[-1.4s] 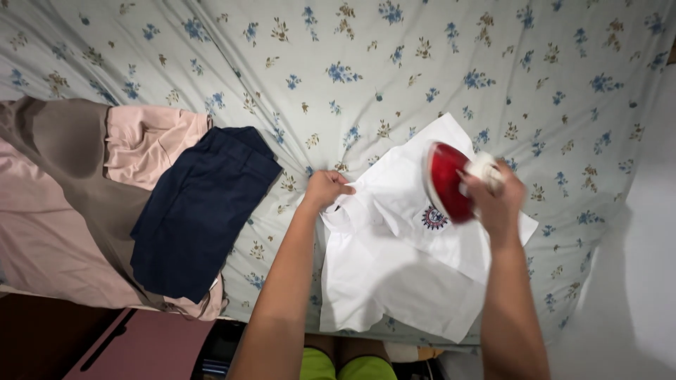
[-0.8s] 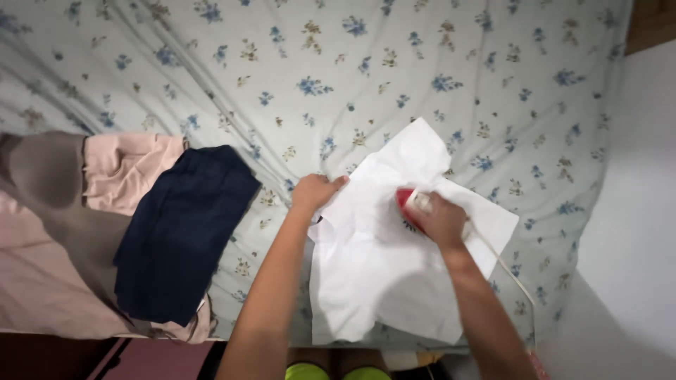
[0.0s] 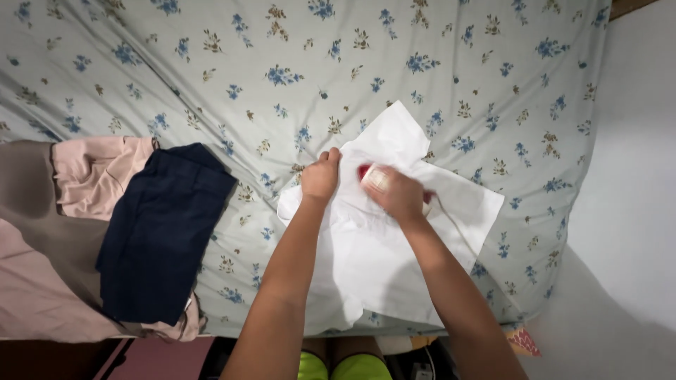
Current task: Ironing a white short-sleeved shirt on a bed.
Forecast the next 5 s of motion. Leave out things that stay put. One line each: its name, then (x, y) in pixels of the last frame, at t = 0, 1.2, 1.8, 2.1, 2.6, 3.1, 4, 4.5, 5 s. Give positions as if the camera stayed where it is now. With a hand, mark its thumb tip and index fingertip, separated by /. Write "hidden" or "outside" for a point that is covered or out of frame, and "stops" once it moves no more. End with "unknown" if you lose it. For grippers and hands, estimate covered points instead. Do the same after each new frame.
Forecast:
red and white iron: (384, 187) (425, 209) (481, 221) (490, 225) (507, 216) (493, 225) (477, 201) (438, 214) (441, 187)
white short-sleeved shirt: (382, 224) (396, 228) stops
left hand: (339, 159)/(333, 160) (375, 197)/(381, 177) (411, 218)/(409, 189) (411, 218)/(408, 189) (409, 219)/(406, 190) (410, 216)/(407, 188) (409, 216)/(407, 188) (409, 222)/(403, 194) (408, 220)/(402, 191)
right hand: (368, 179)/(389, 178) (398, 207)/(420, 195) (469, 210)/(489, 216) (490, 203)/(506, 218) (514, 191)/(522, 211) (499, 199)/(514, 219) (483, 174)/(492, 192) (429, 191)/(448, 196) (430, 168)/(448, 182)

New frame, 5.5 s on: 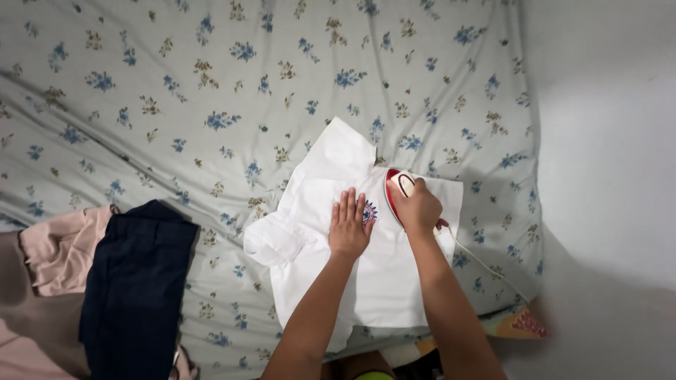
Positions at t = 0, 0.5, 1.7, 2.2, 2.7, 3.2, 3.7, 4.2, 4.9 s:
red and white iron: (405, 196) (444, 187) (452, 214) (437, 222) (427, 241) (417, 247) (382, 240) (377, 233) (342, 241)
left hand: (373, 217)/(361, 190) (373, 217)/(361, 189) (316, 240)/(323, 237) (320, 240)/(325, 239) (314, 239)/(310, 243) (305, 238)/(309, 242) (305, 240)/(307, 242) stops
right hand: (389, 180)/(412, 186) (429, 174)/(454, 176) (449, 190)/(468, 199) (434, 204)/(449, 203) (406, 241)/(426, 232) (395, 256)/(412, 241) (359, 249)/(379, 238) (359, 232)/(374, 220) (317, 255)/(338, 236)

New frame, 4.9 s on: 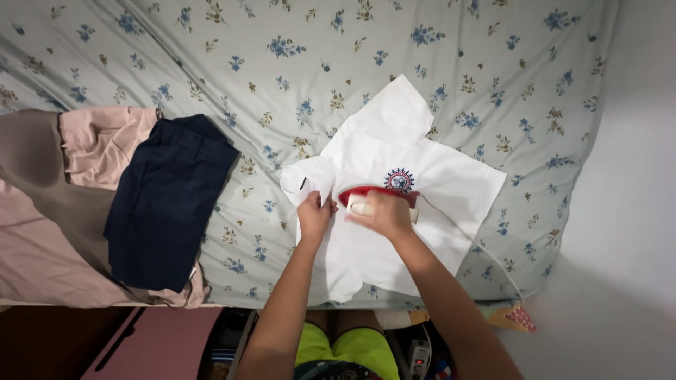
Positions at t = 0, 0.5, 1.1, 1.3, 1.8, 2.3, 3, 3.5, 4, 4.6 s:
red and white iron: (375, 204) (373, 201) (371, 205) (373, 205) (366, 202) (364, 196) (421, 206) (418, 217) (434, 231) (451, 224)
left hand: (330, 197)/(331, 197) (329, 202)/(330, 200) (331, 195)/(330, 196) (331, 197)/(326, 198) (328, 198)/(329, 197) (328, 194)/(332, 196) (364, 203)/(368, 181) stops
right hand: (347, 211)/(372, 198) (344, 204)/(369, 195) (341, 209)/(368, 203) (342, 210)/(368, 204) (344, 202)/(365, 197) (343, 197)/(361, 191) (398, 215)/(410, 202) (393, 223)/(407, 213) (414, 223)/(430, 219) (441, 220)/(453, 212)

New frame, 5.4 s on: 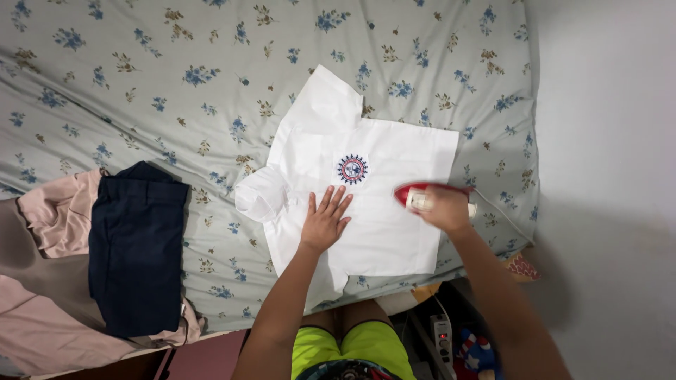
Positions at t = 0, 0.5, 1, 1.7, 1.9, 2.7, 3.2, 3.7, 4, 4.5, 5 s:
red and white iron: (431, 199) (432, 198) (386, 191) (437, 187) (439, 193) (477, 237) (468, 215) (429, 156) (455, 158) (424, 140) (427, 151)
white short-sleeved shirt: (344, 190) (344, 190) (344, 190) (344, 190) (344, 190) (349, 189) (372, 192) (381, 181) (383, 176) (367, 176) (369, 182)
left hand: (350, 218)/(350, 194) (342, 218)/(329, 192) (338, 220)/(334, 196) (340, 218)/(342, 196) (341, 217)/(342, 194) (402, 211)/(412, 199) (428, 110)/(423, 110) (436, 67)/(436, 65) (446, 75)/(449, 69) (425, 89)/(436, 84) (444, 121)/(448, 118)
right hand: (418, 202)/(426, 194) (435, 189)/(439, 184) (380, 176)/(396, 166) (439, 175)/(447, 181) (444, 180)/(451, 181) (482, 229)/(483, 228) (462, 225)/(474, 202) (410, 162)/(423, 147) (423, 160)/(450, 152) (390, 148)/(405, 130) (381, 126)/(395, 103)

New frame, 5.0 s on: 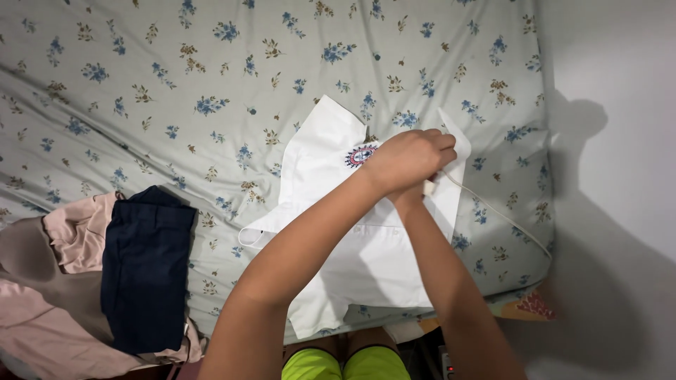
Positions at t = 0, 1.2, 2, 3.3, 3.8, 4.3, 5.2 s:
red and white iron: (423, 187) (414, 214) (419, 192) (310, 187) (306, 208) (348, 211) (422, 219)
white short-sleeved shirt: (359, 218) (353, 216) (352, 212) (342, 208) (343, 209) (344, 208) (355, 219)
left hand: (433, 163)/(437, 160) (367, 139)/(384, 122) (324, 202)/(313, 198) (280, 226)/(266, 211) (261, 268)/(264, 263) (247, 273)/(250, 273) (373, 339)/(375, 333)
right hand: (377, 162)/(391, 139) (391, 230)/(407, 211) (396, 195)/(417, 180) (282, 194)/(305, 183) (287, 232)/(299, 209) (321, 222)/(343, 213) (399, 219)/(421, 215)

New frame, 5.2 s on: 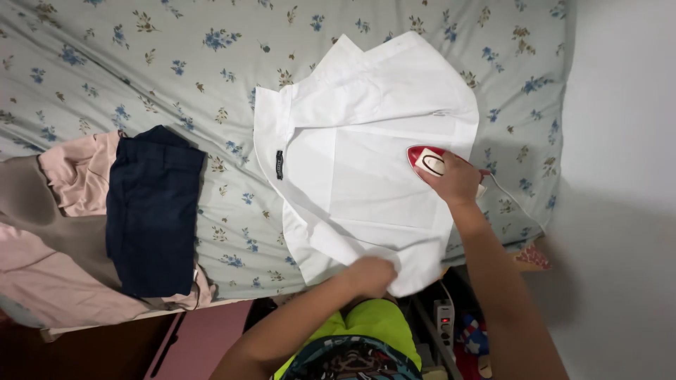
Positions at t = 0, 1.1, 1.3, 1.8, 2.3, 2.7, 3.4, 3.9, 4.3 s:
red and white iron: (440, 169) (376, 202) (378, 159) (411, 174) (428, 244) (365, 229) (414, 237) (384, 174) (468, 186)
left hand: (383, 286)/(385, 281) (385, 320)/(403, 319) (387, 322)/(404, 322) (383, 319)/(400, 320) (385, 326)/(402, 325) (382, 330)/(392, 328) (384, 324)/(394, 320) (390, 315)/(402, 311) (396, 270)/(407, 266)
right hand: (417, 168)/(440, 165) (352, 219)/(365, 200) (345, 161)/(369, 152) (383, 199)/(394, 182) (415, 271)/(424, 256) (343, 248)/(355, 234) (397, 262)/(411, 247) (359, 177)/(380, 167) (456, 178)/(479, 177)

